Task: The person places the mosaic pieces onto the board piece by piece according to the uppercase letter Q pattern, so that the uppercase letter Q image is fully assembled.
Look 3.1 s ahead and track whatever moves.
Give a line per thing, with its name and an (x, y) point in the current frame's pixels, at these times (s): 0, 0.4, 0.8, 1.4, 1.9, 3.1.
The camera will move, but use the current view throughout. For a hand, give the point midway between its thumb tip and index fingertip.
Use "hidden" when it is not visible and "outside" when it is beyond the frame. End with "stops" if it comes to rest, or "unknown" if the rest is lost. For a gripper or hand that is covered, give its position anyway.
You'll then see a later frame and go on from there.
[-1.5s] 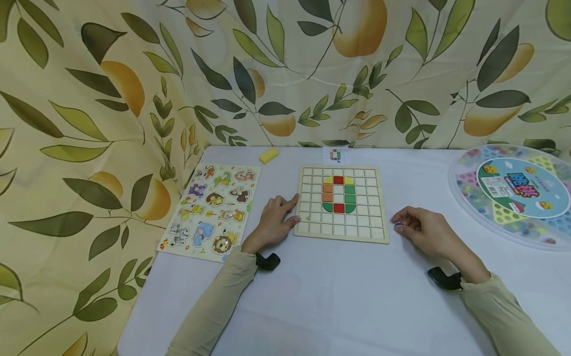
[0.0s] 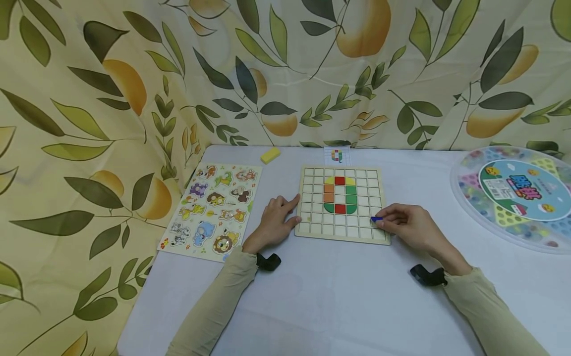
small blue mosaic piece: (377, 219) (367, 218) (357, 217) (351, 218) stops
right hand: (386, 221) (377, 220) (368, 220) (365, 223) stops

